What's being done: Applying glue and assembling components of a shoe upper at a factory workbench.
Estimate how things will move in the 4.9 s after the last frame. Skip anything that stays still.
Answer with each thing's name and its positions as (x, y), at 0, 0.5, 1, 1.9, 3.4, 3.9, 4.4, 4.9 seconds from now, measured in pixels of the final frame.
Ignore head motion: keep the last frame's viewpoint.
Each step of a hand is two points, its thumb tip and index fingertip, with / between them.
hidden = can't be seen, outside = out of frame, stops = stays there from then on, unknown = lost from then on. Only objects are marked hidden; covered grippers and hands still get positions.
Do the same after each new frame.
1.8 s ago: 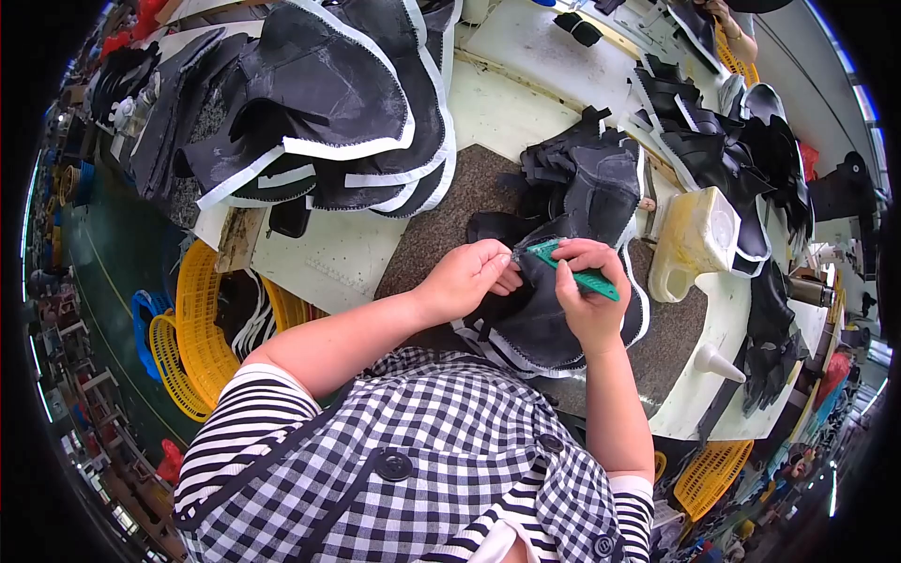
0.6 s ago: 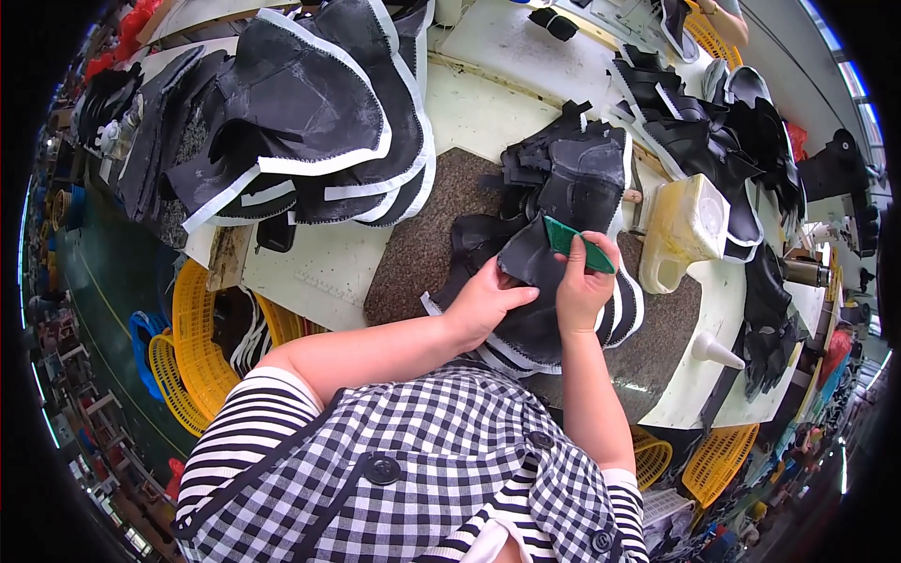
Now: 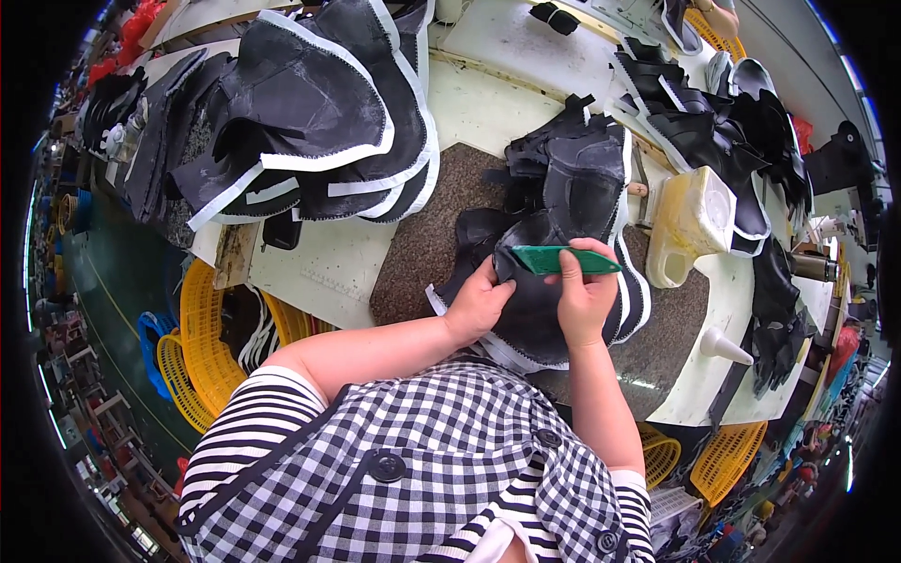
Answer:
green glue brush: (558, 260) (533, 261) (530, 281) (690, 281) (578, 184) (571, 208) (621, 212) (630, 177)
left hand: (515, 283)/(522, 257) (513, 290)/(524, 259) (510, 290)/(509, 237) (532, 171)/(525, 169) (532, 174)/(528, 181) (527, 171)/(524, 179) (546, 164)/(539, 160) (577, 156)/(576, 149)
right hand: (564, 252)/(575, 243) (540, 260)/(545, 252) (537, 279)/(540, 277) (705, 277)/(708, 276) (585, 170)/(589, 160) (580, 197)/(582, 190) (637, 200)/(644, 195) (640, 184)/(638, 170)

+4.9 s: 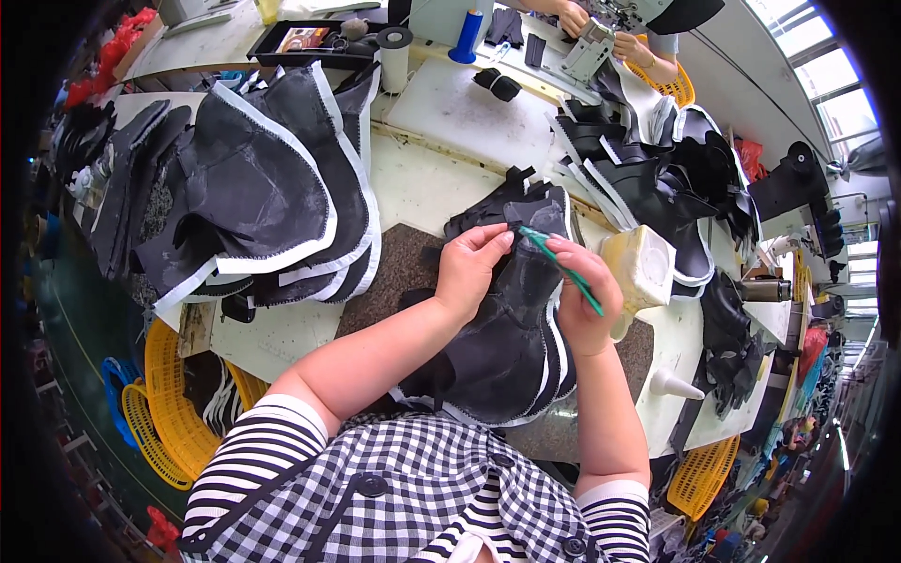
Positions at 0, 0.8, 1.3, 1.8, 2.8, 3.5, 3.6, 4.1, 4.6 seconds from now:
green glue brush: (556, 259) (600, 284) (595, 290) (556, 360) (635, 436) (605, 451) (616, 438) (603, 445) (603, 443)
black shoe upper with white trim: (514, 303) (507, 307) (507, 307) (502, 320) (462, 364) (510, 415) (511, 418) (513, 429) (515, 449)
left hand: (510, 235)/(509, 226) (457, 234)/(465, 226) (381, 320)/(386, 348) (447, 354)/(453, 355) (449, 354)/(426, 357) (549, 383)/(553, 341) (551, 386)/(558, 345) (546, 386)/(554, 352) (543, 393)/(560, 364)
right hand: (568, 263)/(564, 254) (601, 279)/(622, 265) (603, 293)/(616, 282) (571, 357)/(581, 344) (649, 446)/(664, 430) (584, 472)/(592, 475) (589, 461)/(597, 461) (608, 443)/(619, 465) (615, 436)/(626, 444)

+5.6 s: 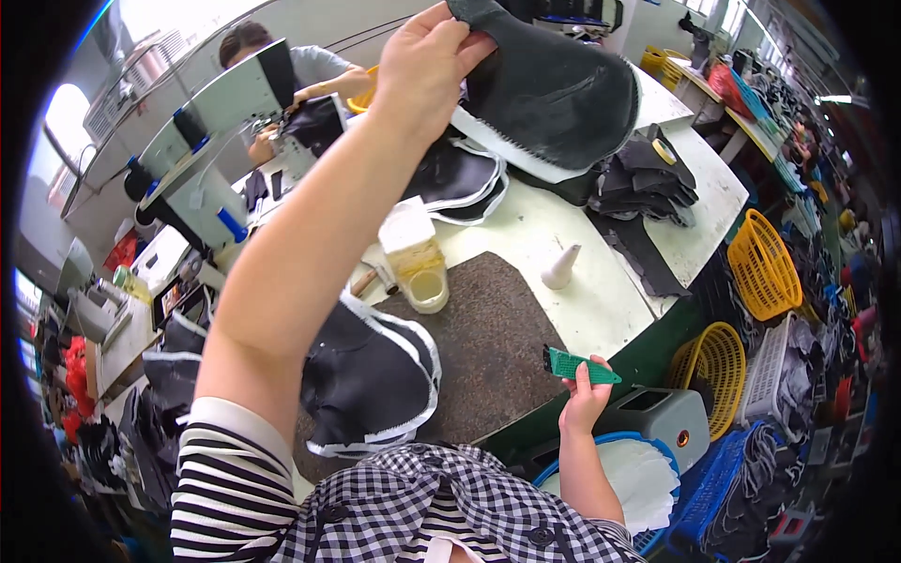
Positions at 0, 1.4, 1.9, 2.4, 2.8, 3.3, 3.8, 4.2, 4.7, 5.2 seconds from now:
green glue brush: (577, 367) (463, 361) (448, 360) (412, 372) (407, 391) (446, 324) (448, 335) (396, 382) (409, 397) (442, 379)
black shoe upper with white trim: (546, 96) (539, 205) stops
stack of black shoe uppers with white trim: (366, 373) (366, 373) (364, 359) (343, 366) (322, 362) (352, 347) (367, 345) (315, 360) (344, 378) (376, 358)
left hand: (461, 27)/(477, 15) (469, 436)/(486, 409) (345, 418)/(333, 411) (326, 389)/(330, 382) (295, 381)/(302, 368) (341, 382)/(346, 368) (382, 370)/(377, 365) (279, 366)/(283, 344) (334, 411)/(335, 402) (336, 403)/(335, 401)
right hand: (586, 364)/(594, 356) (475, 362)/(482, 351) (445, 362)/(440, 349) (393, 382)/(410, 367) (362, 377)/(369, 363) (405, 333)/(413, 311) (429, 352)/(436, 336) (360, 394)/(370, 376) (387, 411)/(404, 394) (438, 365)/(440, 342)

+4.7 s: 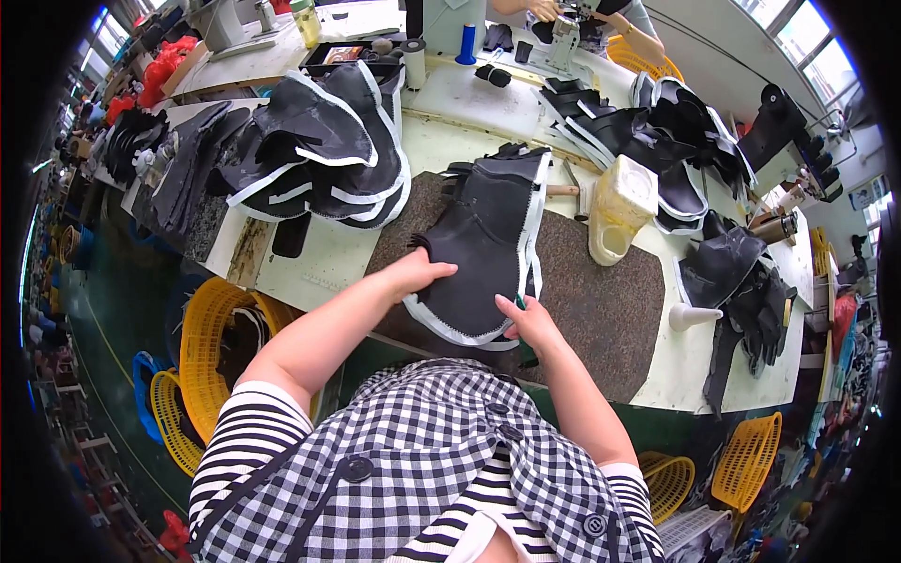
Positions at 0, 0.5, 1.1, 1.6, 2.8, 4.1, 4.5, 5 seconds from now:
green glue brush: (521, 307) (557, 316) (597, 325) (557, 292) (536, 307) (586, 379) (575, 396) (576, 394)
stack of black shoe uppers with white trim: (481, 246) (511, 253) (521, 244) (514, 238) (486, 246) (505, 289) stops
left hand: (457, 267)/(452, 259) (476, 263)/(465, 259) (526, 213)/(501, 190) (501, 213)/(468, 200) (479, 225)/(445, 217) (441, 301)/(441, 251) (439, 331)/(462, 299) (438, 355)/(465, 310)
right hand: (498, 304)/(512, 301) (559, 302)/(574, 286) (550, 307)/(560, 292) (549, 301)/(564, 288) (515, 322)/(534, 309) (572, 373)/(584, 363) (553, 387)/(565, 398) (552, 389)/(567, 397)

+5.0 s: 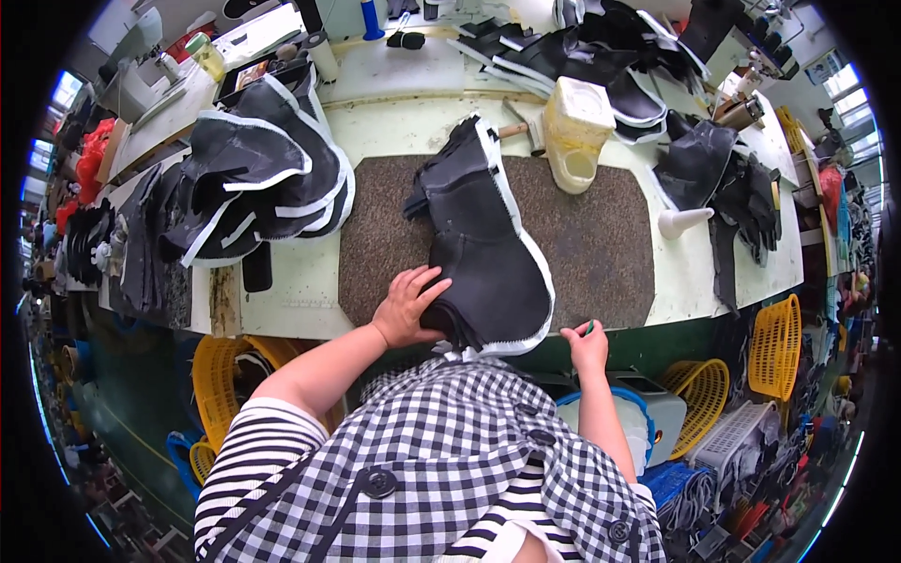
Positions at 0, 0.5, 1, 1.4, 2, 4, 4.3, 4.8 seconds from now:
green glue brush: (588, 329) (599, 312) (653, 286) (651, 305) (541, 292) (528, 155) (470, 131) (478, 132)
left hand: (438, 335)/(448, 281) (442, 341)/(456, 284) (436, 344)/(452, 286) (431, 345)/(448, 287) (460, 207)/(431, 209) (450, 229)/(434, 170) (456, 231)/(432, 174) (459, 228)/(430, 174)
right hand: (563, 332)/(580, 336) (576, 319)/(593, 322) (631, 284)/(658, 281) (628, 302)/(656, 297) (530, 290)/(540, 263) (542, 139)/(543, 136) (476, 124)/(477, 116) (483, 127)/(477, 120)

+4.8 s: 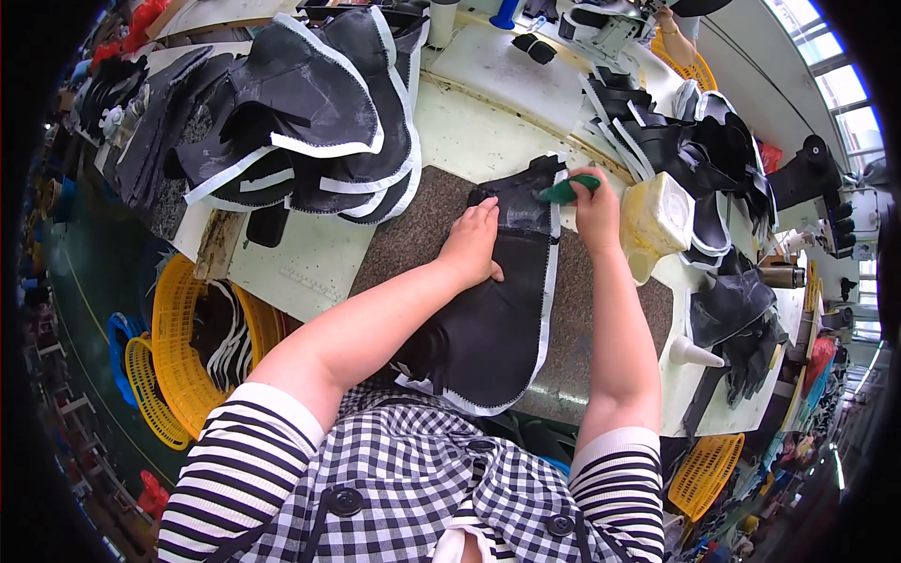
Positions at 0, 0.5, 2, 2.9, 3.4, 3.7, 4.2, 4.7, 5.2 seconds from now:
green glue brush: (565, 190) (544, 278) (542, 298) (467, 379) (523, 372) (494, 397) (508, 374) (566, 335) (667, 271)
left hand: (498, 274)/(495, 206) (494, 273)/(491, 206) (452, 348)/(487, 290) (455, 337)/(485, 296) (455, 337)/(482, 295) (456, 337)/(483, 296) (444, 344)/(484, 298) (446, 346)/(485, 297) (467, 246)/(469, 225)
right hand: (572, 188)/(570, 178) (555, 271)/(544, 259) (555, 295)/(555, 287) (484, 378)/(469, 374) (535, 369)/(539, 364) (495, 409)/(488, 397) (507, 387)/(508, 382) (570, 328)/(574, 320) (675, 268)/(680, 266)

